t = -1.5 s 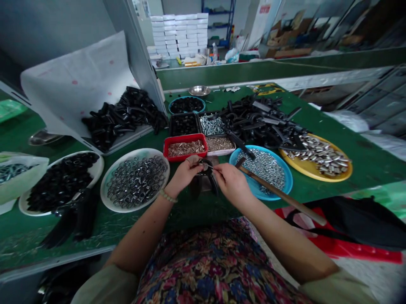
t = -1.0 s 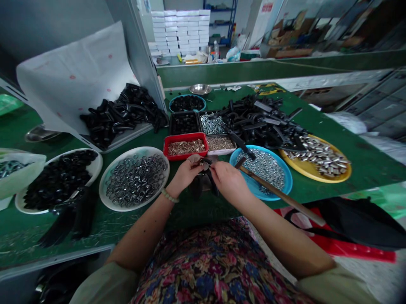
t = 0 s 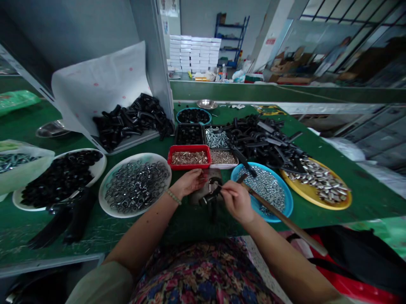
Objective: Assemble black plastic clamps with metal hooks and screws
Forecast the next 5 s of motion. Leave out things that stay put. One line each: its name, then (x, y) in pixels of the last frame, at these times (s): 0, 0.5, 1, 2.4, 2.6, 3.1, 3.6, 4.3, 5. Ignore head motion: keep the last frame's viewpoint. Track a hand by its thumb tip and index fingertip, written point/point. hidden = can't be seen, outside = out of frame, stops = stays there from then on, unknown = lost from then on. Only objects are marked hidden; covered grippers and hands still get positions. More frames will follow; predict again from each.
black plastic spring clamp: (213, 194) (221, 191) (219, 186) (235, 198) (227, 189) (212, 187) (207, 187) (204, 186) (185, 181)
left hand: (205, 171)/(205, 172) (204, 164)/(202, 162) (208, 162)/(210, 155) (235, 193)/(234, 180) (228, 204)/(226, 187) (204, 193)/(206, 183) (199, 197)/(202, 188) (198, 195)/(203, 189) (186, 186)/(187, 183)
right hand: (223, 187)/(221, 189) (223, 180)/(220, 179) (227, 177)/(225, 173) (248, 223)/(245, 218) (261, 260)/(261, 263) (264, 271)/(264, 268) (258, 269)/(261, 271) (231, 143)/(227, 144) (198, 158)/(198, 157)

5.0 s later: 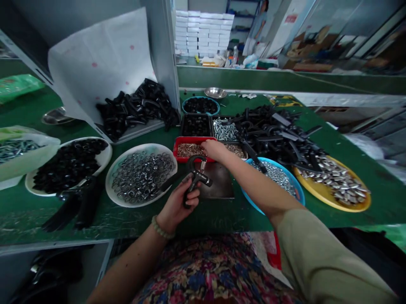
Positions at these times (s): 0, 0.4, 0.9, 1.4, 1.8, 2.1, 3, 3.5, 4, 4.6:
black plastic spring clamp: (192, 176) (181, 173) (183, 172) (186, 172) (190, 178) (207, 180) (210, 187) stops
small copper rivet: hidden hidden (202, 144) (199, 154) (201, 158) hidden hidden hidden hidden hidden
left hand: (194, 181)/(195, 178) (184, 178)/(183, 175) (187, 177)/(186, 174) (191, 177)/(190, 174) (196, 181)/(194, 172) (200, 188)/(203, 175) (203, 191)/(208, 179) stops
right hand: (205, 151)/(205, 150) (204, 145)/(202, 145) (203, 145)/(201, 146) (202, 152)/(202, 154) (203, 157)/(204, 160) (214, 166)/(214, 173) (200, 159)/(199, 155) (206, 160)/(206, 159) (208, 160)/(208, 160) (228, 156)/(227, 155)

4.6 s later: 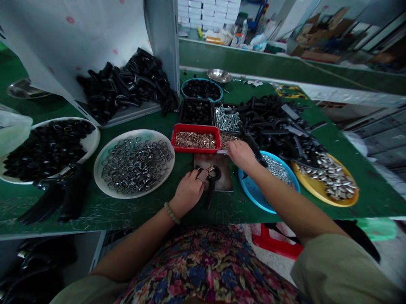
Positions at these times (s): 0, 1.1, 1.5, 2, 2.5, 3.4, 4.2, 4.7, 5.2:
wooden-handled hammer: (275, 197) (275, 197) (275, 197) (275, 197) (275, 197) (267, 186) (250, 173) (257, 178) (265, 184)
left hand: (203, 183)/(207, 170) (208, 186)/(211, 176) (208, 187)/(211, 175) (208, 185)/(210, 176) (208, 186)/(210, 176) (209, 186)/(210, 175) (208, 186)/(210, 180) (101, 147)/(103, 142) (69, 145)/(73, 140)
right hand: (229, 149)/(228, 146) (229, 154)/(226, 153) (222, 162)/(221, 163) (218, 164)/(216, 166) (219, 164)/(217, 165) (256, 181)/(258, 172) (238, 173)/(234, 159) unknown

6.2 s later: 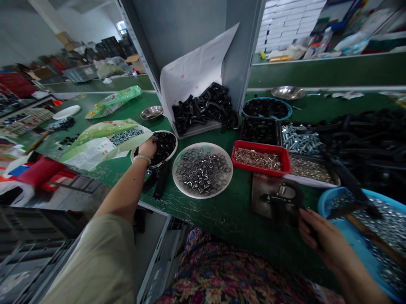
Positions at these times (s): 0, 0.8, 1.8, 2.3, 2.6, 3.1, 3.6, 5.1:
black plastic spring clamp: (285, 203) (290, 209) (146, 171) (152, 175) stops
silver screw: hidden hidden hidden hidden hidden (300, 154) (326, 176) hidden
small black plastic knob: hidden hidden hidden hidden hidden hidden (288, 141) (285, 217)
left hand: (156, 143)/(159, 140) (283, 199)/(279, 193) (147, 174)/(145, 169) (154, 178)/(149, 170) unknown
right hand: (300, 210)/(307, 224) (320, 213)/(298, 216) (296, 143)/(288, 143) (297, 145)/(293, 146) (298, 144)/(294, 146) (302, 158)/(301, 155) (329, 181)/(327, 176) (286, 221)/(283, 215)

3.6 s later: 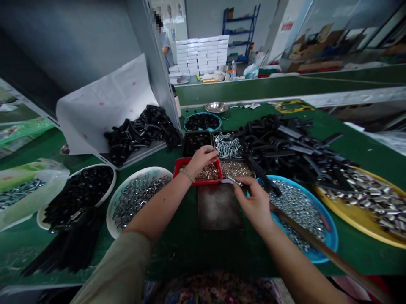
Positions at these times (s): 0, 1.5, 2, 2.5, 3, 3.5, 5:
silver screw: (233, 181) hidden (274, 239) (332, 250) (263, 236) (234, 220) (226, 202)
small black plastic knob: (213, 152) (215, 230) (279, 247) (339, 264) (270, 249) (242, 235) (235, 210)
left hand: (218, 154)/(218, 155) (165, 204)/(165, 204) (272, 237)/(271, 220) (299, 238)/(304, 240) (263, 228)/(258, 220) (227, 208)/(225, 203) (208, 172)/(213, 165)
right hand: (236, 185)/(234, 180) (215, 235)/(213, 228) (288, 252)/(278, 238) (342, 269)/(340, 256) (273, 252)/(264, 239) (248, 239)/(236, 231) (236, 212)/(233, 204)

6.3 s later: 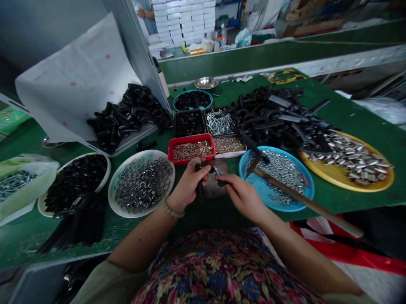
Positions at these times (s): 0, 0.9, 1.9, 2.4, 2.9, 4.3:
silver screw: (216, 172) (216, 194) hidden hidden hidden hidden
small black plastic knob: (221, 182) (220, 202) (215, 189) (213, 185) stops
black plastic clamp handle: (201, 176) (207, 186) (210, 180) stops
left hand: (212, 167)/(207, 161) (215, 195)/(214, 180) (212, 190)/(215, 169) (212, 189)/(216, 175) (213, 190)/(215, 174) (213, 188)/(209, 167)
right hand: (227, 186)/(216, 179) (225, 203)/(216, 200) (205, 152)/(203, 153) (201, 149)/(200, 149) (200, 145)/(197, 145) (255, 177)/(258, 168)

